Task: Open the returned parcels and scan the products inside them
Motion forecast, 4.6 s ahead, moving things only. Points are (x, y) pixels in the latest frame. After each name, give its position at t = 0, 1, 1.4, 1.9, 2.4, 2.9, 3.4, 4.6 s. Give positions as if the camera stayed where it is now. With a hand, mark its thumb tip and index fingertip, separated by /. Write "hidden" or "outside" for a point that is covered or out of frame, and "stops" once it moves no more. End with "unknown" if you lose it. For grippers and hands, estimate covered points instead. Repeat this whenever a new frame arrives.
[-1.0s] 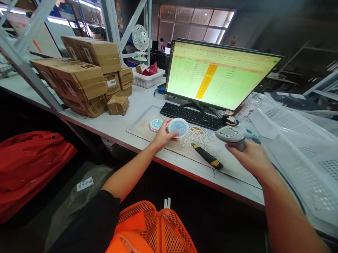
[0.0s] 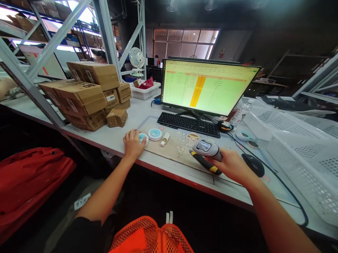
small bottle with white cap: (165, 139) (173, 146) (172, 138) stops
grey barcode scanner: (208, 150) (198, 150) (216, 146) (222, 154) stops
left hand: (146, 138)/(142, 133) (165, 146)/(171, 144) (174, 138)/(179, 134) (173, 140)/(172, 130) (203, 141)/(204, 135) (204, 132)/(203, 129) (213, 138)/(212, 132) (148, 137)/(148, 133)
right hand: (207, 157)/(207, 155) (199, 156)/(199, 153) (214, 152)/(216, 150) (248, 162)/(249, 155) (251, 165)/(249, 157) (251, 165)/(248, 157) (252, 166)/(249, 158) (247, 164)/(248, 157)

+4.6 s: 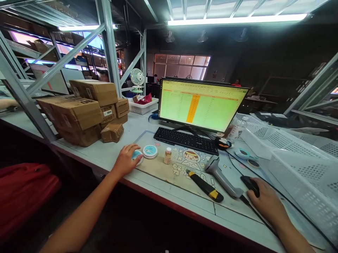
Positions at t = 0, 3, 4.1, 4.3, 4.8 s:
grey barcode scanner: (222, 176) (222, 176) (192, 181) (173, 181) (208, 162)
small taped cardboard box: (112, 133) (112, 132) (151, 148) (161, 152) (162, 153)
left hand: (142, 155)/(141, 150) (116, 140)/(103, 128) unknown
right hand: (249, 187)/(249, 178) (224, 174)/(229, 170) (201, 192)/(195, 176) (183, 191)/(177, 177) (207, 169)/(211, 168)

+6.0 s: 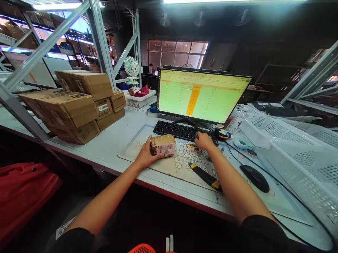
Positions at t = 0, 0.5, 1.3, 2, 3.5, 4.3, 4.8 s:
black and yellow utility knife: (205, 176) (201, 169) (195, 171) (195, 160) (202, 185) (212, 176) (212, 176)
small taped cardboard box: (163, 145) (164, 149) (166, 156) (169, 147) (166, 153) (172, 163) (170, 164)
right hand: (196, 140)/(196, 139) (197, 162)/(194, 164) (183, 158)/(186, 164) (188, 157)/(183, 152) (187, 168)/(187, 167) (182, 171)/(181, 164) (181, 170)/(179, 173)

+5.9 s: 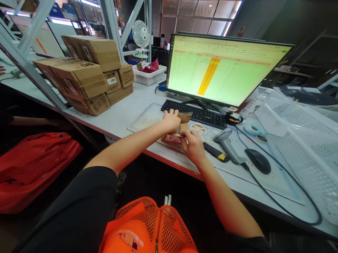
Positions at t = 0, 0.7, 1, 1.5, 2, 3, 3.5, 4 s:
small taped cardboard box: (177, 131) (176, 133) (177, 131) (180, 136) (179, 148) (156, 147) hidden hidden
small white packet: hidden hidden hidden (162, 97) (160, 126) hidden hidden (162, 128)
left hand: (175, 129)/(177, 124) (173, 130)/(177, 125) (175, 129)/(176, 129) (159, 99)/(153, 99) (156, 128)/(157, 124) unknown
right hand: (182, 137)/(180, 136) (182, 138)/(179, 137) (182, 137)/(180, 136) (183, 147)/(181, 147) (190, 190)/(185, 178) (158, 161)/(171, 139) unknown

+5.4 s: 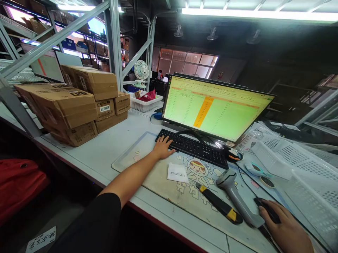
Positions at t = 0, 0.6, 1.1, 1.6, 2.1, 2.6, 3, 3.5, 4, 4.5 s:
right hand: (259, 207)/(261, 201) (259, 207)/(260, 200) (259, 207)/(260, 201) (259, 206)/(259, 199) (265, 208)/(265, 201) stops

